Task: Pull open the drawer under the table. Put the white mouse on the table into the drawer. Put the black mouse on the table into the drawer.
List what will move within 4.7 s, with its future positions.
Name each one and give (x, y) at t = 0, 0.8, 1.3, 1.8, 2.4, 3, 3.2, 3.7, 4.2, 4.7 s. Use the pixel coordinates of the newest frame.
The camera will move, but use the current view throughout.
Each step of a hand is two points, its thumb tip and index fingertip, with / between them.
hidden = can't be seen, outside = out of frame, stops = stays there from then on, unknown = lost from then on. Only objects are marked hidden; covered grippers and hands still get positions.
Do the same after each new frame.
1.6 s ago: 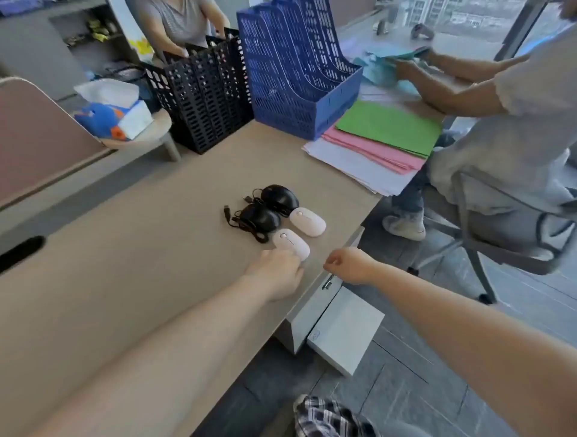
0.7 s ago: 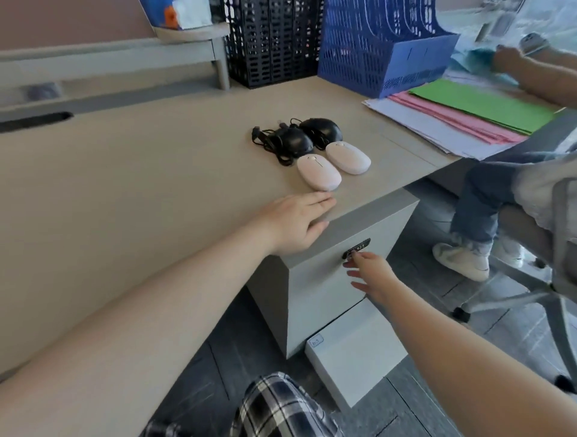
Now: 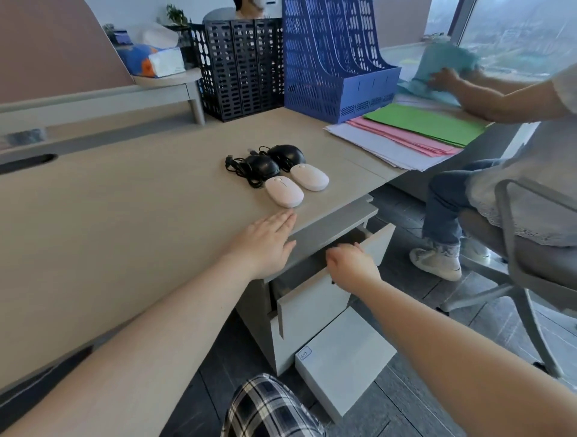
grey cabinet drawer with lock: (325, 284) (363, 322) (373, 325) stops
white wireless mouse: (284, 191) (284, 191) (284, 191) (287, 191) (298, 202) (350, 277) (344, 286) (338, 303) (328, 298) (328, 298)
white wireless mouse: (309, 177) (309, 177) (309, 177) (309, 177) (328, 191) (371, 263) (361, 274) (344, 283) stops
left hand: (294, 236)/(293, 207) (294, 259)/(286, 226) (292, 228)/(282, 223) (303, 202)/(277, 172) (316, 214)/(282, 176) (370, 290)/(339, 247) (361, 302)/(334, 260) (351, 320)/(326, 271) (347, 258)/(340, 252) (289, 191)/(275, 164)
right hand: (332, 255)/(327, 259) (410, 329)/(427, 346) (375, 277)/(382, 288) (314, 189)/(324, 172) (324, 198)/(341, 180) (370, 277)/(380, 268) (358, 284)/(370, 278) (343, 290)/(354, 286) (356, 251)/(357, 258) (313, 185)/(321, 165)

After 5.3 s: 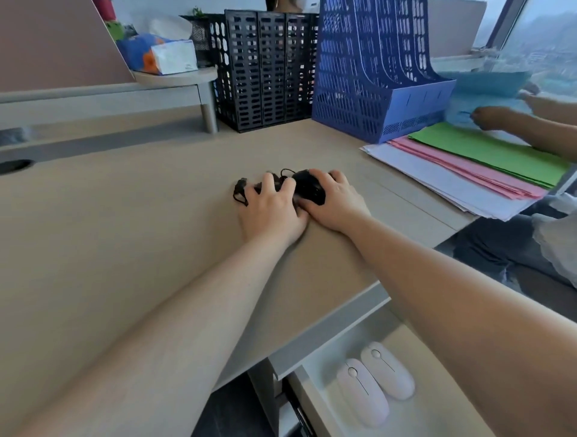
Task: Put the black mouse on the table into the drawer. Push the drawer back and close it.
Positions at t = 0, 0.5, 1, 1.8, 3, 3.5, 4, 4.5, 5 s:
grey cabinet drawer with lock: (406, 387) (406, 387) (406, 387) (406, 387) (406, 387) (411, 420) (375, 378) (358, 352) (350, 337)
black wired mouse: (268, 189) (285, 220) (415, 368) outside outside outside outside hidden hidden
black wired mouse: (307, 187) (339, 219) (459, 331) outside outside outside outside hidden hidden
left hand: (298, 207)/(289, 191) (295, 242)/(293, 206) (369, 356)/(389, 312) outside/(416, 429) outside/(423, 412) (374, 326)/(362, 283) (337, 274)/(303, 242) (338, 257)/(312, 225) (338, 256)/(312, 223)
right hand: (299, 196)/(310, 170) (338, 229)/(342, 197) (451, 342)/(451, 298) outside/(447, 413) (521, 429)/(506, 411) outside (479, 370)/(487, 354) (415, 331)/(403, 335) (390, 321)/(394, 299)

